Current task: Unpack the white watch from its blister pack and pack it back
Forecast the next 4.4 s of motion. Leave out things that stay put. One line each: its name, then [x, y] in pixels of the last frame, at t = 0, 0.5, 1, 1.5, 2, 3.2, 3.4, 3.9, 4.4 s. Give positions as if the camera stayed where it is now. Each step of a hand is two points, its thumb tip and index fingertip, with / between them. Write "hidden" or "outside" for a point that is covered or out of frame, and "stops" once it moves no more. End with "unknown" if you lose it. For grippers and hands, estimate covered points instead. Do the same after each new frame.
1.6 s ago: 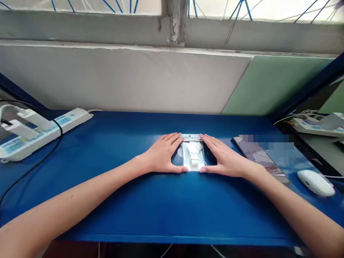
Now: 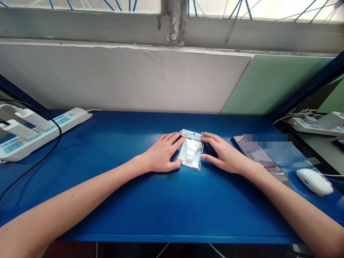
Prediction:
left hand: [182, 161]/[187, 138] [185, 159]/[186, 139] [184, 159]/[186, 140] [182, 163]/[184, 140] [181, 163]/[182, 141] [182, 169]/[180, 143] [183, 169]/[181, 142] [182, 166]/[179, 141] [180, 152]/[185, 144]
right hand: [201, 156]/[199, 142] [200, 157]/[196, 143] [199, 162]/[193, 139] [199, 162]/[195, 137] [199, 165]/[197, 141] [202, 167]/[200, 138] [201, 166]/[198, 138] [201, 164]/[197, 139] [206, 158]/[196, 142]

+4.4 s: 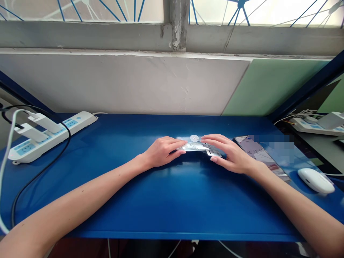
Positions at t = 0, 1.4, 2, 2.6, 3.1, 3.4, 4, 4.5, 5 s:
left hand: [184, 152]/[188, 145] [188, 163]/[188, 146] [185, 164]/[181, 143] [184, 167]/[186, 142] [185, 166]/[186, 141] [192, 163]/[191, 143] [189, 161]/[188, 141] stops
right hand: [208, 158]/[199, 143] [201, 164]/[196, 144] [201, 163]/[199, 141] [201, 162]/[200, 140] [200, 164]/[200, 140] [199, 164]/[199, 142] [203, 155]/[200, 138] [199, 157]/[196, 144] [203, 154]/[195, 144]

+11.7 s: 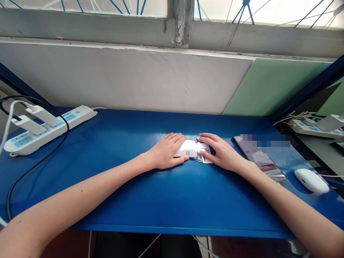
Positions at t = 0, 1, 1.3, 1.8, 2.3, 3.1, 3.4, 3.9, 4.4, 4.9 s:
white wristwatch: [203, 147] [210, 150] [210, 150] [209, 144] [213, 137] [232, 132] [236, 129] [217, 115] [199, 113] [197, 114]
left hand: [188, 158]/[188, 142] [188, 158]/[188, 142] [188, 158]/[188, 142] [188, 157]/[186, 141] [188, 157]/[186, 141] [188, 159]/[186, 139] [188, 159]/[186, 140] [187, 160]/[186, 139] [188, 160]/[186, 137] [189, 145]/[192, 136]
right hand: [200, 152]/[198, 142] [212, 158]/[212, 148] [208, 156]/[204, 146] [208, 148]/[204, 143] [214, 140]/[209, 136] [219, 134]/[226, 125] [233, 125]/[235, 125] [221, 96]/[216, 108] [202, 100]/[194, 100] [197, 103]/[189, 102]

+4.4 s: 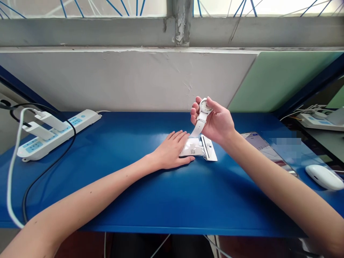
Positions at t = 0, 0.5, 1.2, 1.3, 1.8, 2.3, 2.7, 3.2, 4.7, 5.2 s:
white wristwatch: [204, 112] [201, 113] [202, 121] [201, 122] [197, 123] [199, 123] [199, 126] stops
left hand: [194, 160]/[190, 136] [195, 145]/[197, 136] [205, 135]/[216, 144] [206, 136]/[216, 145] [203, 136]/[212, 145] [202, 140]/[212, 147] [201, 140]/[213, 148] [204, 139]/[214, 150] [207, 143]/[213, 150] [206, 142]/[212, 149]
right hand: [206, 99]/[198, 99] [201, 102]/[193, 101] [200, 103]/[188, 105] [198, 105]/[186, 108] [194, 110]/[182, 115] [197, 109]/[184, 114] [195, 113]/[183, 117] [197, 110]/[184, 114] [195, 116]/[186, 112] [193, 118]/[184, 117]

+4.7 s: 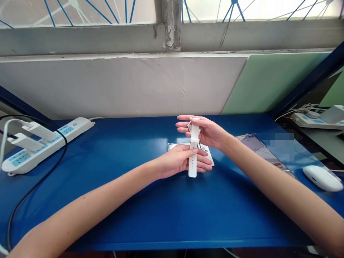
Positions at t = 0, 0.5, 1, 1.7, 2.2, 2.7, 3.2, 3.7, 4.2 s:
white wristwatch: [195, 134] [193, 134] [194, 135] [192, 134] [192, 134] [192, 135] [199, 132] [200, 119] [190, 124]
left hand: [201, 149]/[208, 156] [201, 148]/[207, 155] [202, 154]/[213, 157] [200, 152]/[210, 157] [199, 152]/[208, 156] [199, 153]/[206, 157] [198, 145]/[210, 156] [183, 130]/[197, 133] [193, 134]/[200, 136]
right hand: [188, 121]/[179, 118] [186, 124]/[176, 123] [186, 126]/[178, 125] [199, 106]/[175, 124] [199, 107]/[176, 122] [193, 121]/[176, 122] [194, 107]/[192, 118] [202, 101]/[198, 109] [191, 110]/[189, 117]

